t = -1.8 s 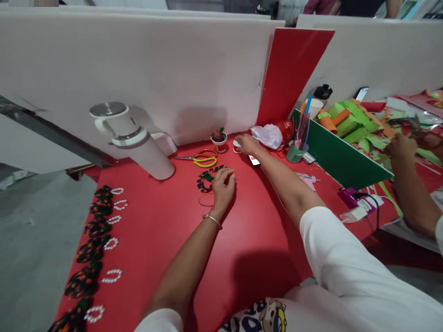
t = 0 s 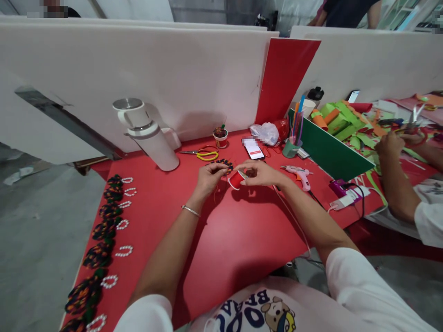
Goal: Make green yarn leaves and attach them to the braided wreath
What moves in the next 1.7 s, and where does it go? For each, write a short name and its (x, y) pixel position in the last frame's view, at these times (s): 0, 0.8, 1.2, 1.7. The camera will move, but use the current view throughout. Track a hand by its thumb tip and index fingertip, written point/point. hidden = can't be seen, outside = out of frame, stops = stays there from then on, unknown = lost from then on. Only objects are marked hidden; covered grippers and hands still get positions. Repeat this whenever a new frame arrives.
spool of red thread: (237, 179) (242, 165) (244, 159) (243, 164)
left hand: (229, 170)/(228, 169) (239, 176)/(239, 181) (241, 175)/(241, 174) (238, 175)/(237, 180)
right hand: (241, 183)/(233, 170) (245, 166)/(241, 159) (244, 165)/(246, 157) (242, 171)/(244, 162)

